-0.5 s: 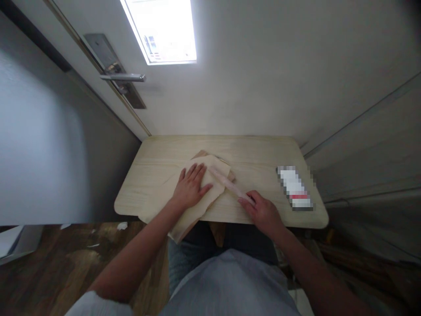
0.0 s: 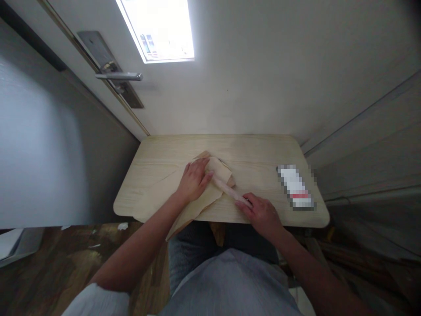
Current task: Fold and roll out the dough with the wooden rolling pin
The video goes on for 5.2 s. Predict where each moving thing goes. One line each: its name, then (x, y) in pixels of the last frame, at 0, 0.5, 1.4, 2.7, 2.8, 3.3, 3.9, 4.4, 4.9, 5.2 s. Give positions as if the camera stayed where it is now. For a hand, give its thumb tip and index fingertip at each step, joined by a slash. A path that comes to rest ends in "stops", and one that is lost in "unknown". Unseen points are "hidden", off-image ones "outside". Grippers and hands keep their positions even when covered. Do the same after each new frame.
wooden rolling pin: (229, 190) (236, 184) (239, 171) (224, 165) (224, 165) (247, 163) (230, 171) stops
flat dough in translucent sheet: (189, 193) (189, 193) (189, 193) (189, 193) (189, 193) (200, 183) (192, 192) (184, 196) (177, 199) (172, 201)
left hand: (211, 174)/(210, 161) (228, 162)/(229, 151) (196, 165)/(196, 157) (219, 145)/(220, 144) (219, 144)/(219, 144) (220, 158)/(217, 159) (212, 161)/(212, 161) (201, 169)/(208, 164) (201, 165)/(203, 164) (189, 178)/(191, 172)
right hand: (238, 202)/(242, 203) (243, 197)/(249, 201) (249, 186)/(253, 192) (232, 175)/(239, 181) (232, 177)/(239, 182) (254, 177)/(261, 178) (221, 164)/(221, 168) (216, 154)/(217, 159) (207, 169)/(207, 168) (199, 175)/(197, 171)

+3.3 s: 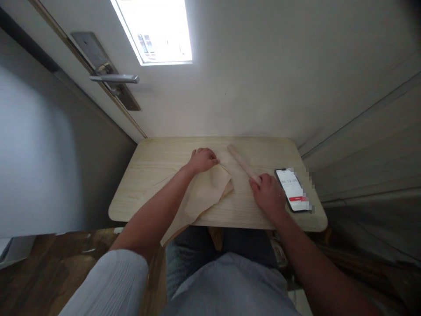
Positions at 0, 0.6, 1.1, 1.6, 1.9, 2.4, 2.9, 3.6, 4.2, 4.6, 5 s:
wooden rolling pin: (246, 167) (228, 177) (228, 177) (228, 177) (228, 177) (228, 177) (228, 177) (228, 177) (228, 177) (228, 177) (238, 174)
flat dough in translucent sheet: (198, 188) (190, 199) (182, 202) (175, 205) (169, 207) (147, 217) (142, 221) (167, 204) (180, 199) (183, 196) (184, 190)
left hand: (218, 162)/(216, 162) (211, 165)/(211, 165) (200, 173)/(206, 168) (199, 169)/(202, 168) (187, 182)/(189, 176) (162, 185)/(165, 183) (149, 183)/(152, 185) (166, 178)/(165, 181) (172, 176)/(171, 178) (168, 177)/(168, 172) (199, 206)/(197, 187)
right hand: (253, 181)/(260, 181) (219, 167)/(220, 171) (214, 158)/(216, 162) (205, 173)/(206, 172) (197, 179)/(195, 176) (174, 188)/(173, 185) (170, 190)/(171, 187) (185, 185)/(183, 178) (204, 175)/(204, 169) (218, 166)/(217, 164) (243, 175)/(248, 171)

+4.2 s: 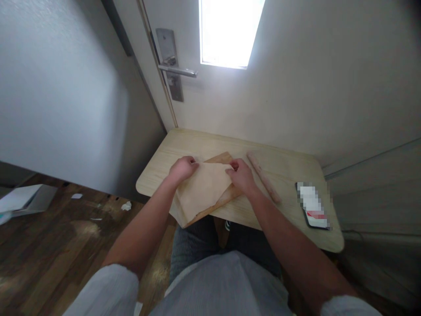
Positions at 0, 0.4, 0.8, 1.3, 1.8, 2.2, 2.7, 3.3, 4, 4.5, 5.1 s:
wooden rolling pin: (263, 177) (263, 177) (266, 175) (221, 190) (232, 189) (239, 186) (242, 186) (231, 199) (257, 181) (239, 164) (232, 154)
left hand: (197, 165)/(196, 167) (195, 165)/(194, 160) (221, 197)/(220, 179) (210, 175)/(210, 167) (226, 173)/(229, 164) (236, 169)/(240, 159) (241, 166)/(243, 155) (217, 184)/(217, 169) (262, 155)/(260, 146) (221, 163)/(218, 153) (221, 147)/(219, 142)
right hand: (229, 170)/(229, 165) (243, 165)/(241, 163) (265, 179)/(269, 177) (224, 206)/(226, 199) (230, 201)/(236, 203) (242, 196)/(245, 201) (242, 196)/(245, 202) (226, 211)/(229, 205) (252, 196)/(254, 199) (235, 171)/(239, 161) (233, 149)/(237, 146)

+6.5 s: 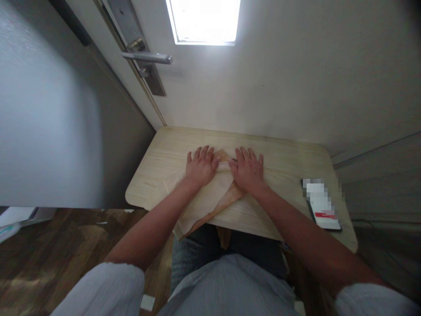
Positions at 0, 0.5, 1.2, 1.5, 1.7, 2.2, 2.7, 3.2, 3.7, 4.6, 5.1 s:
wooden rolling pin: (224, 166) (226, 183) (216, 166) (226, 183) (218, 178) (204, 160) (225, 185) (206, 163) (217, 177) (213, 163) (217, 172)
left hand: (218, 159)/(214, 148) (224, 201)/(214, 180) (215, 164)/(206, 153) (243, 216)/(224, 189) (227, 191)/(210, 173) (195, 152)/(191, 146) (228, 204)/(219, 184) (198, 156)/(194, 148) (220, 192)/(209, 174) (202, 152)/(199, 143) (215, 175)/(210, 162)
right hand: (231, 160)/(236, 150) (235, 195)/(242, 176) (221, 157)/(223, 146) (237, 188)/(238, 171) (224, 173)/(227, 157) (200, 140)/(204, 134) (230, 184)/(233, 166) (203, 147)/(205, 139) (221, 181)/(222, 166) (212, 147)/(214, 139) (221, 170)/(225, 156)

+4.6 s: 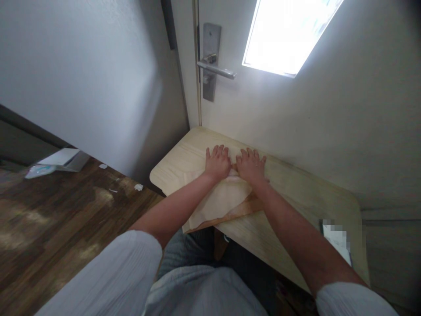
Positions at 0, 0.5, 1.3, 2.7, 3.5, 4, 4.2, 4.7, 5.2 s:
wooden rolling pin: (234, 172) (237, 181) (236, 183) (240, 218) (226, 175) (218, 181) (221, 186) (227, 195) (238, 212)
left hand: (229, 158)/(228, 149) (236, 183)/(233, 170) (235, 182)/(232, 169) (233, 229)/(233, 207) (216, 167)/(215, 161) (211, 169)/(211, 162) (216, 178)/(215, 167) (227, 204)/(225, 187) (230, 233)/(230, 209)
right hand: (239, 157)/(242, 151) (242, 181)/(249, 169) (241, 179)/(246, 168) (243, 228)/(250, 212) (234, 179)/(232, 174) (221, 169)/(224, 159) (225, 177)/(227, 165) (231, 201)/(237, 184) (239, 229)/(244, 207)

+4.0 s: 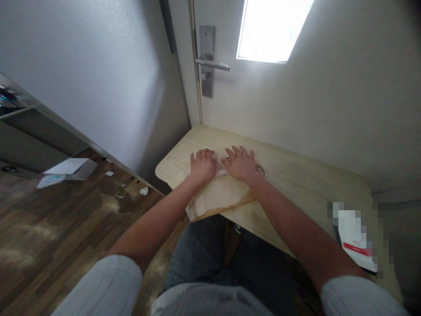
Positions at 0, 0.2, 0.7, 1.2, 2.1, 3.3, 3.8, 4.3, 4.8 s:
wooden rolling pin: (222, 171) (225, 175) (232, 182) (243, 197) (245, 200) (269, 184) (254, 191) (272, 184) (255, 190)
left hand: (215, 160)/(214, 154) (220, 167)/(219, 158) (232, 189)/(229, 174) (238, 218)/(236, 194) (242, 220)/(238, 196) (275, 164)/(277, 155) (247, 181)/(249, 166) (277, 164)/(275, 155) (247, 192)/(247, 174)
right hand: (224, 159)/(227, 150) (229, 165)/(230, 155) (236, 187)/(241, 171) (247, 213)/(250, 192) (248, 210)/(248, 191) (275, 189)/(276, 190) (260, 206)/(263, 195) (282, 191)/(281, 188) (266, 201)/(268, 194)

